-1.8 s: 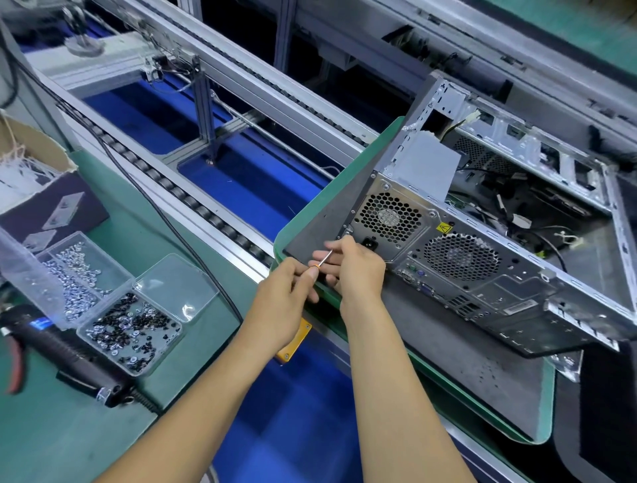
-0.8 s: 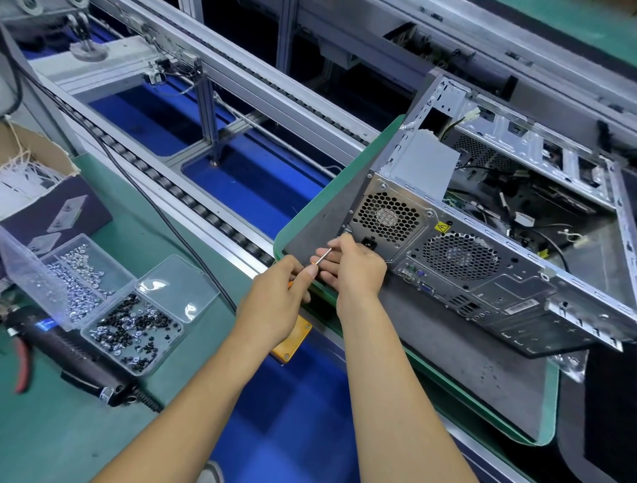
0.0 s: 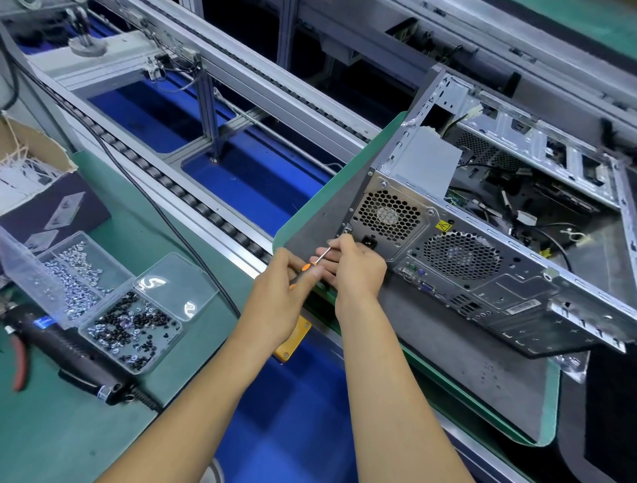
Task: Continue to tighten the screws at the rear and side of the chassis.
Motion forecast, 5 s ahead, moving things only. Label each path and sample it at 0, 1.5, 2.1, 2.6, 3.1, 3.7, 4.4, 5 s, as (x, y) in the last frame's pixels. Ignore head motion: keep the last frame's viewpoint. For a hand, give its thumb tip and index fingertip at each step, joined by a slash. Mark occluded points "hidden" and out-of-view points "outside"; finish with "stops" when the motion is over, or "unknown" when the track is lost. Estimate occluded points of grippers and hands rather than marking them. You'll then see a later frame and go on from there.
orange and black screwdriver: (307, 268) (316, 275) (311, 270) (317, 270) (314, 268) (316, 272) (316, 266) (320, 270)
left hand: (319, 267)/(304, 277) (324, 276)/(309, 285) (318, 267)/(308, 280) (321, 266)/(307, 270) (317, 259)/(308, 281) (323, 265)/(309, 274) (321, 259)/(310, 284) (332, 269)/(314, 276)
right hand: (338, 245)/(327, 244) (349, 232)/(355, 237) (449, 129)/(427, 135) (435, 133)/(421, 136) (432, 131)/(422, 140) (432, 130)/(426, 147) (433, 128)/(424, 142) (432, 129)/(421, 141)

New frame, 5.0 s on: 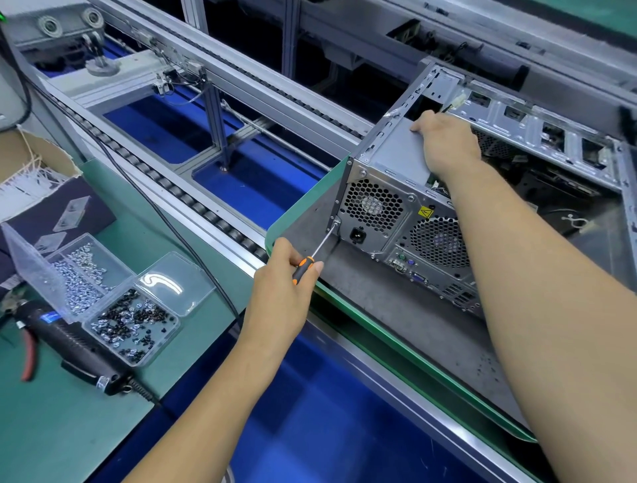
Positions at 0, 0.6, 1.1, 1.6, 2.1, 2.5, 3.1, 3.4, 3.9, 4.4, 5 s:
left hand: (319, 260)/(301, 268) (311, 266)/(297, 269) (319, 270)/(296, 269) (302, 250)/(297, 276) (316, 262)/(300, 271) (311, 273)/(306, 270) (309, 261)/(303, 264) (301, 251)/(309, 266) (312, 259)/(301, 269) (309, 256)/(307, 275) (305, 254)/(295, 277)

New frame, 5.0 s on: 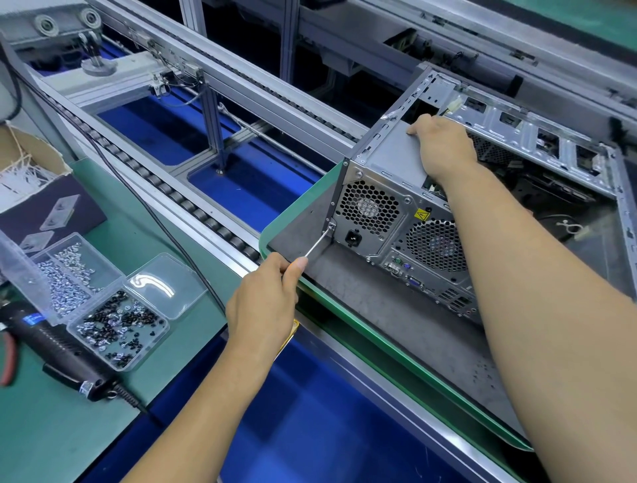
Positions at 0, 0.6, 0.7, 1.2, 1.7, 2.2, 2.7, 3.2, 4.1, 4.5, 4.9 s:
orange and black screwdriver: (300, 262) (294, 264) (295, 262) (299, 268) (303, 262) (307, 254) (301, 256) (301, 252) (306, 251) (302, 255) (293, 260)
small silver screw: (331, 225) (330, 225) (331, 225) (331, 226) (331, 224) (329, 224) (330, 225) (328, 225) (296, 184) (286, 191) (282, 200)
left hand: (299, 256)/(289, 279) (299, 255)/(292, 276) (297, 252)/(288, 274) (321, 264)/(298, 267) (317, 253)/(302, 264) (314, 248)/(302, 262) (297, 239)/(301, 261) (306, 243)/(306, 255) (301, 225)/(313, 225) (261, 184)/(293, 194) (281, 195)/(293, 199)
right hand: (415, 122)/(403, 133) (415, 123)/(403, 133) (415, 123)/(405, 134) (424, 132)/(415, 138) (431, 119)/(414, 126) (431, 117)/(419, 128) (435, 117)/(421, 124) (502, 82)/(509, 82) (305, 275)/(316, 269) (304, 277)/(315, 272) (295, 281)/(302, 284)

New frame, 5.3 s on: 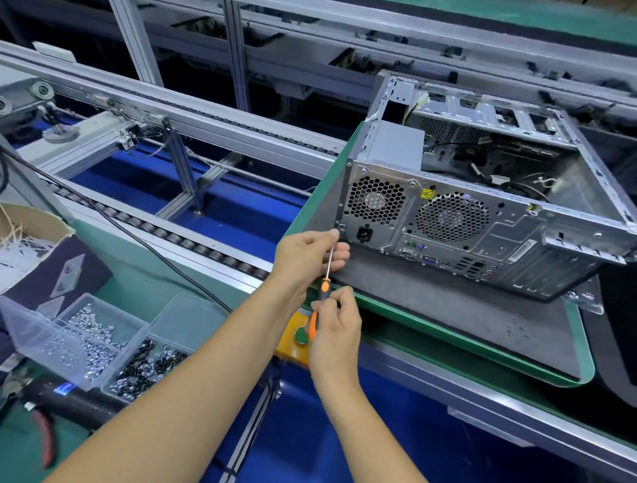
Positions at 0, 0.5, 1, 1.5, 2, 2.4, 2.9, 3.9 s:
right hand: (325, 305)/(327, 315) (328, 292)/(331, 304) (328, 292)/(326, 301) (326, 288)/(307, 297) (319, 291)/(315, 294) (316, 286)/(313, 286) (317, 290)/(310, 293) unknown

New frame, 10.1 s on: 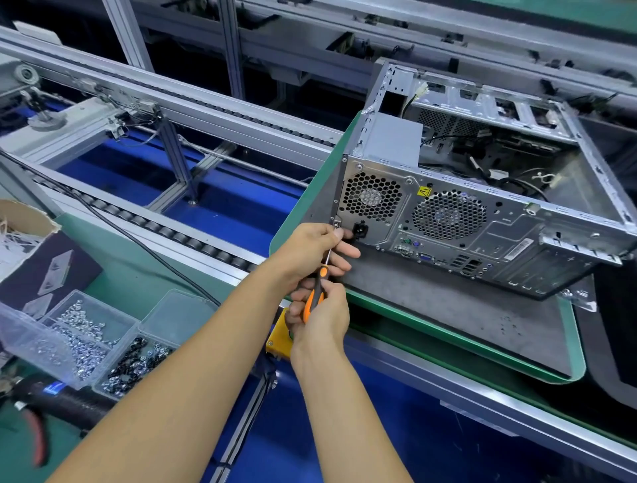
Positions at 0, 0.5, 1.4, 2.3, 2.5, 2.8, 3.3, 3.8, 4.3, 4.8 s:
orange and black screwdriver: (323, 272) (323, 277) (380, 267) (391, 266) (390, 268) (383, 264) stops
left hand: (339, 229)/(350, 238) (333, 227)/(345, 241) (337, 248)/(314, 236) (334, 252)/(322, 234) (300, 239)/(302, 251) (192, 318)/(179, 311) (156, 373)/(165, 355) (160, 362)/(163, 354) (148, 364)/(159, 356) (276, 248)/(273, 245)

